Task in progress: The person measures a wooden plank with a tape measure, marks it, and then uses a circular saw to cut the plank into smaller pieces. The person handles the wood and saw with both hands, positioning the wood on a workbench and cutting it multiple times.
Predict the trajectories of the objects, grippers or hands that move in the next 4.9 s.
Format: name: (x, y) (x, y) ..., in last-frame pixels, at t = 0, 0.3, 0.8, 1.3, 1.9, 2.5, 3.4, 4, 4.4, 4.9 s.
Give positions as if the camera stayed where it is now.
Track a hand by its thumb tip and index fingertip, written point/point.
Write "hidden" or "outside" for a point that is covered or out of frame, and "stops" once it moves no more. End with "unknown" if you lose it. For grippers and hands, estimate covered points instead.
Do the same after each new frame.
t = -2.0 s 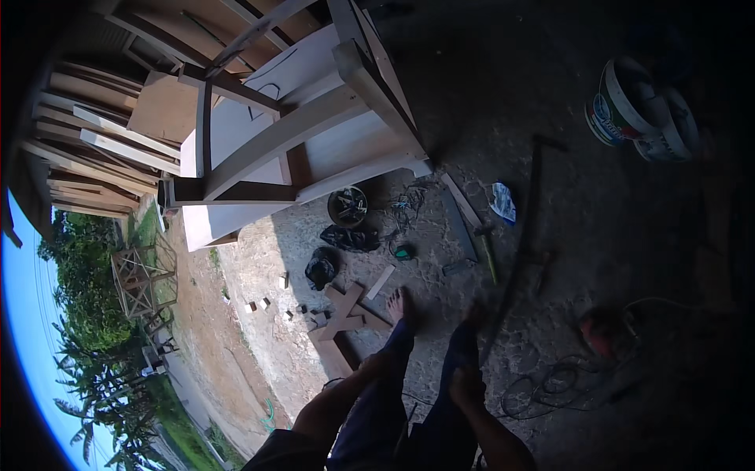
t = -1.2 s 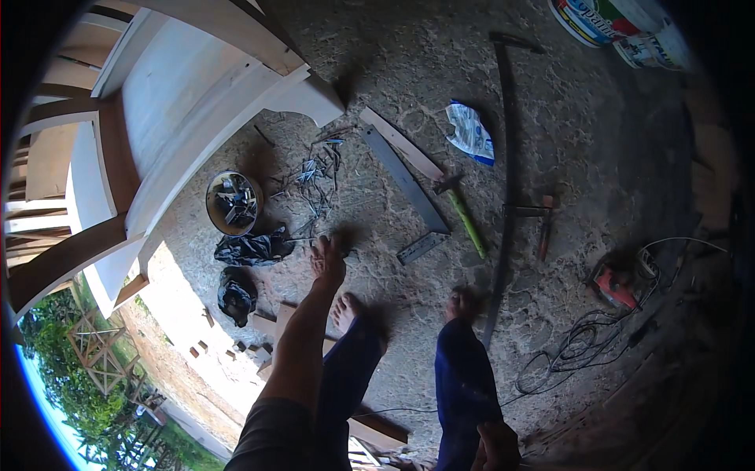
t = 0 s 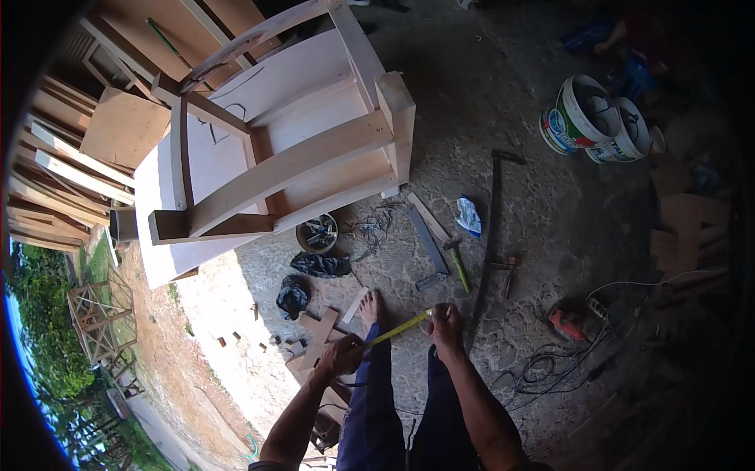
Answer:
green tape measure with yellow blade: (356, 351) (280, 336) (266, 310) (305, 292) (292, 204) (274, 185) (264, 176) (256, 175) (254, 175) (260, 177)
green pencil: hidden hidden hidden (358, 275) (383, 322) (403, 359) (406, 357) stops
left hand: (362, 349)/(360, 351) (292, 334)/(294, 335) (279, 305)/(281, 307) (304, 282)/(301, 287) (316, 192)/(306, 188) (305, 174)/(295, 169) (293, 169)/(289, 164) (291, 168)/(279, 160) (283, 166)/(281, 160) (286, 170)/(285, 164)
right hand: (436, 305)/(434, 311) (469, 241)/(466, 247) (389, 234)/(387, 240) (361, 283)/(358, 288) (402, 333)/(393, 336) (419, 328)/(408, 330) (422, 326)/(413, 327) stops

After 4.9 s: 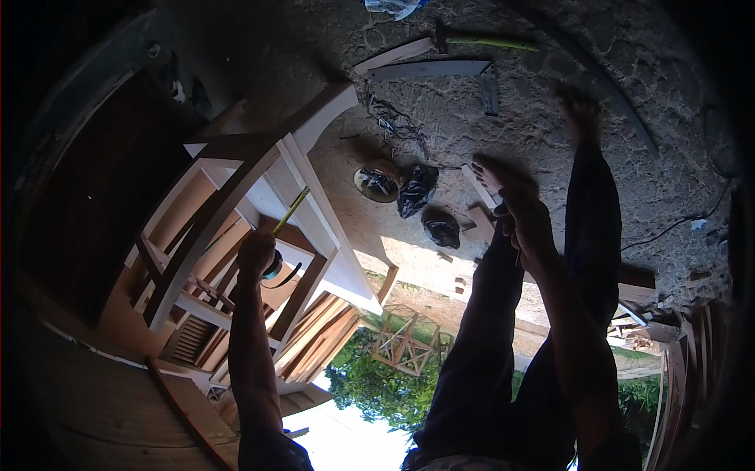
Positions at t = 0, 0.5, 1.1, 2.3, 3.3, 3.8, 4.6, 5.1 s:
left hand: (270, 243)/(264, 244) (270, 242)/(265, 243) (271, 244)/(268, 245) (500, 298)/(496, 297) unknown
right hand: (506, 192)/(500, 198) (505, 194)/(500, 200) (507, 195)/(501, 198) (630, 325)/(629, 317) unknown

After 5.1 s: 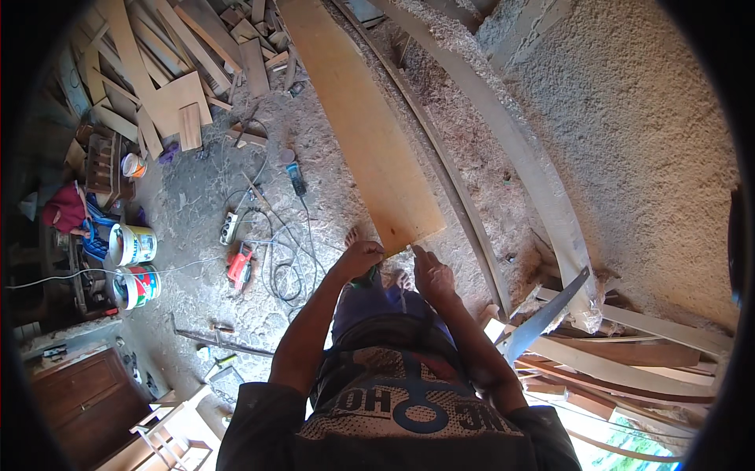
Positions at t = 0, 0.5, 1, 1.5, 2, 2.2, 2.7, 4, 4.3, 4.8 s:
green tape measure with yellow blade: (367, 274) (364, 275) (364, 275) (360, 275) (397, 289) (439, 300) (462, 305) stops
long light wooden plank: (365, 126) (365, 126) (365, 126) (365, 126) (365, 126) (365, 126) (365, 126) (342, 110) (347, 111) (346, 92)
green pencil: (414, 251) (410, 250) (410, 250) hidden hidden hidden (519, 290) hidden hidden hidden
left hand: (380, 257)/(382, 257) (380, 258)/(383, 256) (380, 257)/(384, 255) (376, 258)/(379, 257) (409, 256)/(403, 261) (455, 275)/(446, 274) (455, 270)/(457, 249) (376, 201)/(384, 213) (362, 271)/(360, 268) (375, 222)/(379, 223)
right hand: (418, 263)/(417, 249) (414, 265)/(412, 251) (412, 269)/(414, 251) (424, 285)/(424, 274) (498, 313)/(509, 308) (477, 324)/(500, 315) (498, 290)/(519, 279) (460, 256)/(473, 223) (449, 181)/(458, 169) (394, 146)/(414, 136)

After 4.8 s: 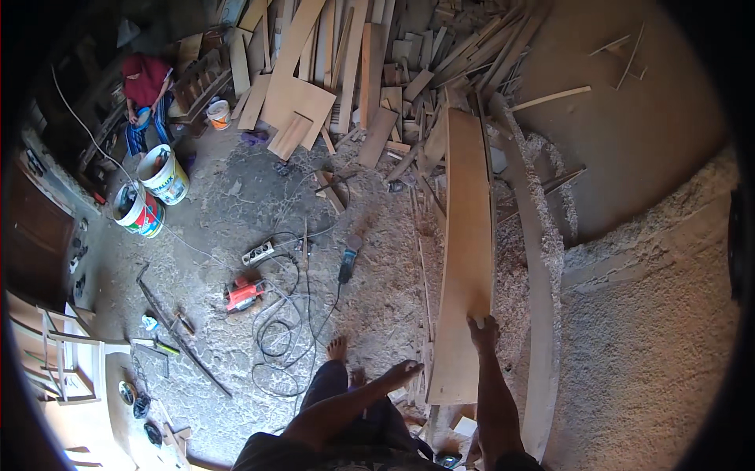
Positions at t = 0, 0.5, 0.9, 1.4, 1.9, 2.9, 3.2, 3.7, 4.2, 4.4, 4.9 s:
long light wooden plank: (467, 253) (437, 277) (362, 344) (253, 365) (90, 392) (198, 467) (191, 470) outside outside outside outside
green pencil: hidden hidden hidden hidden hidden hidden (211, 457) (210, 464) outside outside outside
left hand: (419, 367)/(416, 366) (398, 351)/(383, 349) (315, 428)/(303, 417) (245, 469)/(230, 459) outside outside outside outside outside stops
right hand: (468, 318)/(485, 318) (449, 279)/(436, 281) (388, 281)/(376, 273) (245, 308)/(248, 276) (158, 441)/(148, 420) (212, 470)/(208, 464) (217, 462)/(214, 459) (218, 469)/(213, 466) outside outside outside

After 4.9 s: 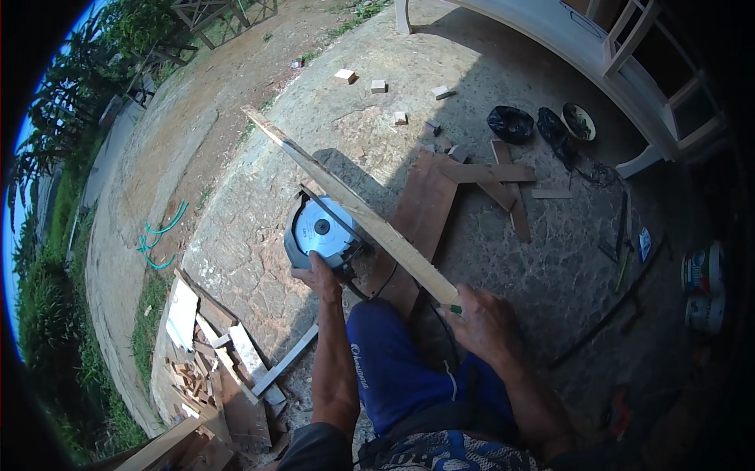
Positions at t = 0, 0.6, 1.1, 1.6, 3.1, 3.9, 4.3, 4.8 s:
green pencil: (451, 309) (407, 296) (407, 304) (405, 304) (405, 302) (413, 300) (419, 294) (419, 293)
left hand: (312, 252)/(301, 260) (308, 255)/(298, 259) (346, 273)/(350, 277) (328, 274)/(344, 275) (342, 257)/(340, 253) (339, 249)/(337, 253) stops
right hand: (447, 312)/(462, 301) (422, 300)/(430, 288) (426, 304)/(431, 292) (422, 308)/(429, 295) (424, 306)/(432, 293) (432, 300)/(439, 291) (437, 292)/(443, 282) (439, 292)/(445, 282)

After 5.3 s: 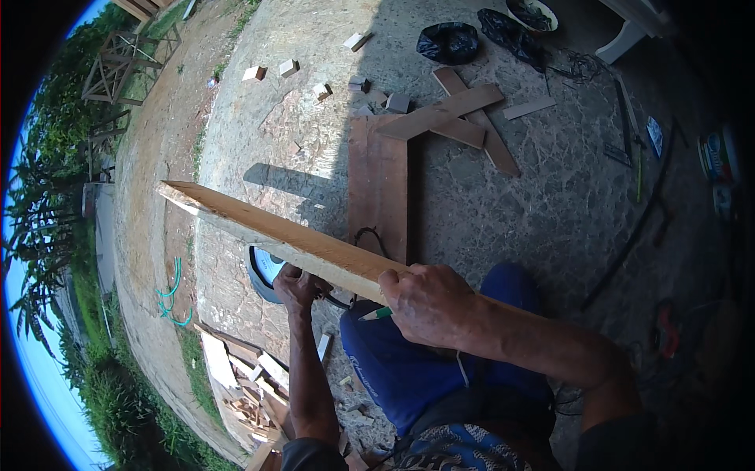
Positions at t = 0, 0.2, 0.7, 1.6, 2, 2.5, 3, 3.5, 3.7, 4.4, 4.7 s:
long light wooden plank: (342, 264) (342, 265) (343, 264) (345, 263) (366, 267) (381, 274) (340, 262) (340, 260) (337, 260) (421, 216) (557, 241)
circular saw: (274, 266) (274, 268) (273, 268) (281, 266) (281, 267) (279, 270) (281, 261) (282, 259) (284, 258) (287, 252) (282, 248)
green pencil: (376, 314) (377, 316) (379, 312) (377, 308) (373, 307) (364, 307) (379, 303) (387, 305) (387, 303) (499, 277) (586, 327)
left hand: (311, 262)/(313, 269) (308, 256)/(314, 271) (302, 258)/(310, 274) (307, 293)/(317, 293) (300, 294)/(326, 283) (301, 287)/(310, 290) (317, 283)/(327, 286) (325, 282)/(322, 292) (327, 283)/(322, 293) (283, 277)/(276, 279) (275, 268)/(282, 258)
right hand: (400, 305)/(404, 290) (400, 305)/(403, 291) (403, 302)/(404, 290) (401, 301)/(404, 286) (403, 298)/(404, 286) (395, 299)/(396, 282) (394, 301)/(403, 281) (404, 299)/(407, 283) (406, 295)/(407, 280) (490, 285)/(506, 264) (573, 333)/(585, 319)

